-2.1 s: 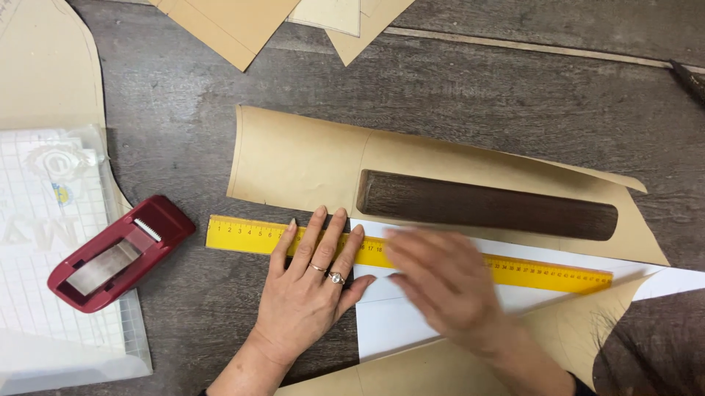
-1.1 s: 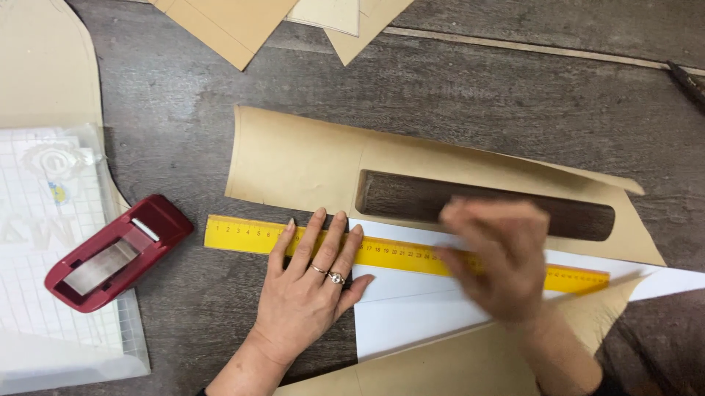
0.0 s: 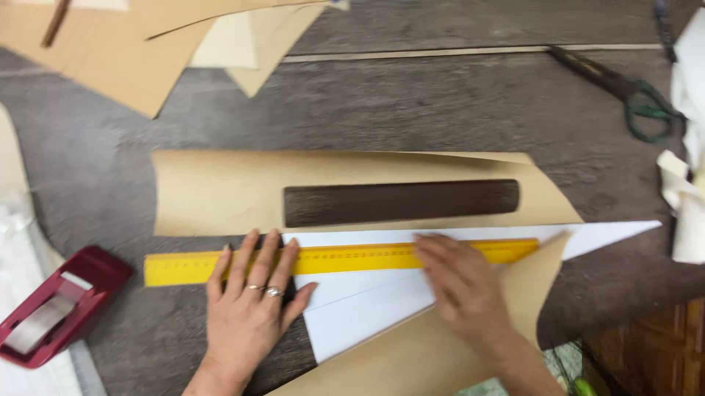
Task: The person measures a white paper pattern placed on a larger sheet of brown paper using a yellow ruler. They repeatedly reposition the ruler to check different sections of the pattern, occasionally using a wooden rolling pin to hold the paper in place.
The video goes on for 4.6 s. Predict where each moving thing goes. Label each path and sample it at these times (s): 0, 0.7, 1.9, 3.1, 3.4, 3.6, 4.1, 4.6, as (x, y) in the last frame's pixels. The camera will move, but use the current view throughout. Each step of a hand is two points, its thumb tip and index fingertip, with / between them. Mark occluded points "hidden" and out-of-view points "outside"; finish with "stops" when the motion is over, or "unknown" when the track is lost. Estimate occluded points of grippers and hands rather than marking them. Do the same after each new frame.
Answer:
yellow ruler: (347, 259) (340, 255) (362, 263) (312, 267) (311, 267) (310, 267) (311, 269) (153, 317)
white triangular paper pattern: (380, 291) (380, 291) (380, 291) (352, 306) (351, 308) (350, 309) (351, 308) (356, 304)
left hand: (318, 282)/(296, 243) (305, 273)/(290, 240) (320, 286)/(302, 247) (303, 274)/(290, 244) (303, 275)/(289, 244) (303, 274)/(290, 240) (303, 275)/(288, 238) (216, 325)/(193, 304)
right hand: (425, 274)/(416, 253) (522, 253)/(522, 234) (393, 287)/(383, 270) (326, 287)/(318, 258) (326, 285)/(316, 257) (327, 284)/(317, 256) (328, 283)/(319, 261) (254, 274)/(234, 256)

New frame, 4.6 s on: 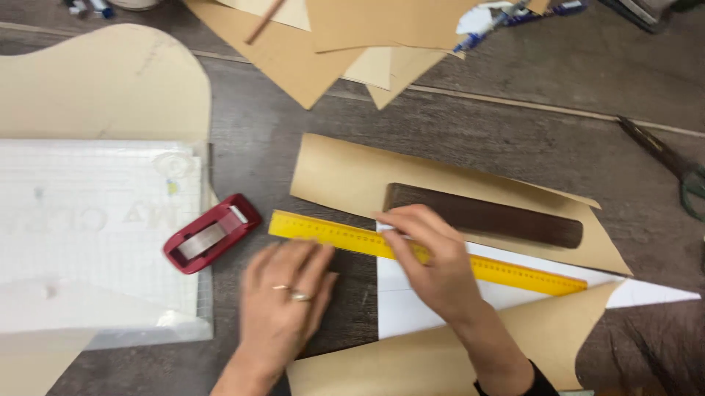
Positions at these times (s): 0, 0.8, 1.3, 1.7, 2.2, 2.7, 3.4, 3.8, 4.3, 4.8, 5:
yellow ruler: (424, 254) (424, 254) (424, 254) (424, 254) (424, 254) (424, 254) (410, 251) (404, 249) stops
small piece of clear tape: hidden hidden hidden (285, 247) (346, 258) (426, 259) (402, 238) (399, 233) stops
left hand: (332, 272)/(327, 248) (227, 261)/(191, 226) (217, 260)/(189, 224) (267, 272)/(239, 227) (338, 257)/(335, 258) (357, 251)/(360, 231) (366, 246)/(377, 228) (372, 247)/(369, 235) (371, 250)/(382, 231) stops
right hand: (385, 233)/(374, 216) (226, 234)/(239, 223) (263, 181)/(269, 181) (282, 244)/(291, 246) (406, 235)/(395, 220) (427, 264)/(429, 259) (408, 235)/(408, 230) stops

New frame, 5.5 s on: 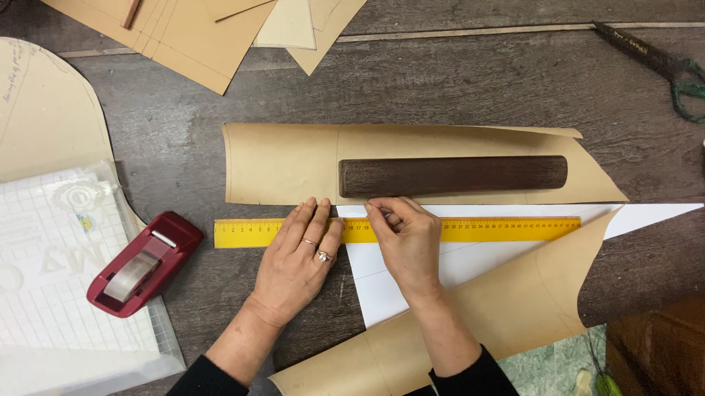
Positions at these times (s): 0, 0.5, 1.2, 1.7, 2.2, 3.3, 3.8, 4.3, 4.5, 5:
yellow ruler: (367, 231) (367, 232) (366, 232) (375, 231) (403, 231) (401, 241) stops
small piece of clear tape: (363, 206) (364, 207) (363, 207) (380, 219) (436, 232) (378, 255) (186, 259) (177, 234) (175, 231) hidden
left hand: (335, 239)/(338, 221) (335, 239)/(346, 208) (334, 241)/(345, 208) (336, 239)/(341, 217) (338, 234)/(340, 214) (348, 282)/(311, 236) (79, 326)/(73, 312) (121, 295)/(104, 271) (163, 276)/(156, 248) (171, 268)/(167, 246)
right hand: (372, 207)/(370, 204) (373, 207)/(371, 203) (372, 208)/(371, 205) (383, 215)/(384, 210) (442, 232)/(442, 229) (380, 251)/(378, 247) (181, 253)/(188, 253) (176, 228)/(188, 227) (178, 225)/(190, 223) (174, 227)/(168, 167)

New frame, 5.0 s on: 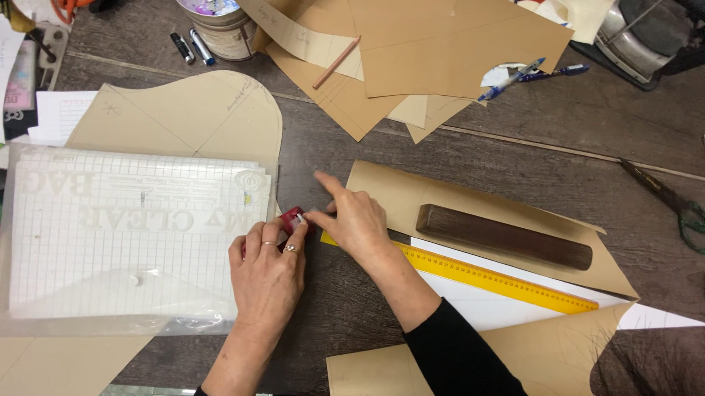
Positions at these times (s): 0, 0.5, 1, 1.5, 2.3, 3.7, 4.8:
white triangular paper pattern: (479, 305) (479, 305) (479, 305) (475, 308) (459, 301) (476, 302) (452, 309)
left hand: (298, 244)/(302, 227) (341, 264)/(343, 242) (424, 299)/(434, 276) (429, 308)/(433, 283) (405, 305)/(418, 278) (426, 300)/(422, 277) (426, 314)/(424, 285)
right hand: (309, 216)/(315, 176) (475, 223)/(474, 216) (568, 291)/(568, 281) (556, 297)/(553, 288) (543, 337)/(535, 329) (555, 290)/(546, 284) (471, 287)/(465, 283)

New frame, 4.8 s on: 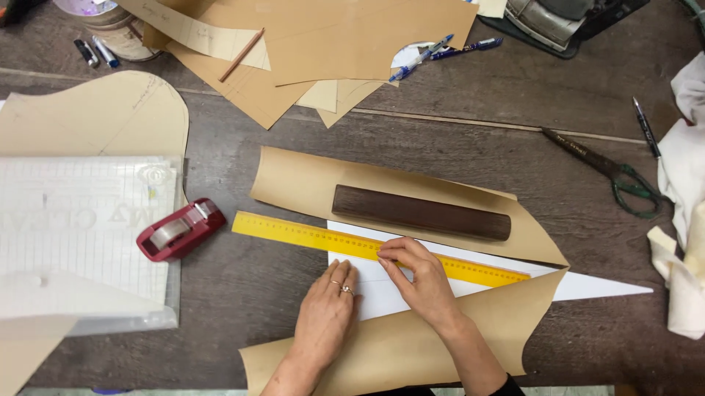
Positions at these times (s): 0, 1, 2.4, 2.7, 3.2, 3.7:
yellow ruler: (369, 249) (351, 243) (353, 239) (355, 239) (375, 241) (343, 226)
white triangular paper pattern: (380, 289) (353, 286) (354, 286) (353, 286) (366, 284) (366, 284)
left hand: (356, 297)/(352, 267) (326, 246)/(328, 225) (320, 249)/(332, 218) (322, 250)/(332, 218) (320, 249)/(334, 217) (293, 242)/(294, 219)
right hand: (382, 261)/(379, 259) (355, 254)/(352, 238) (359, 253)/(362, 235) (358, 254)/(361, 236) (383, 257)/(389, 238) (316, 217)/(310, 208)

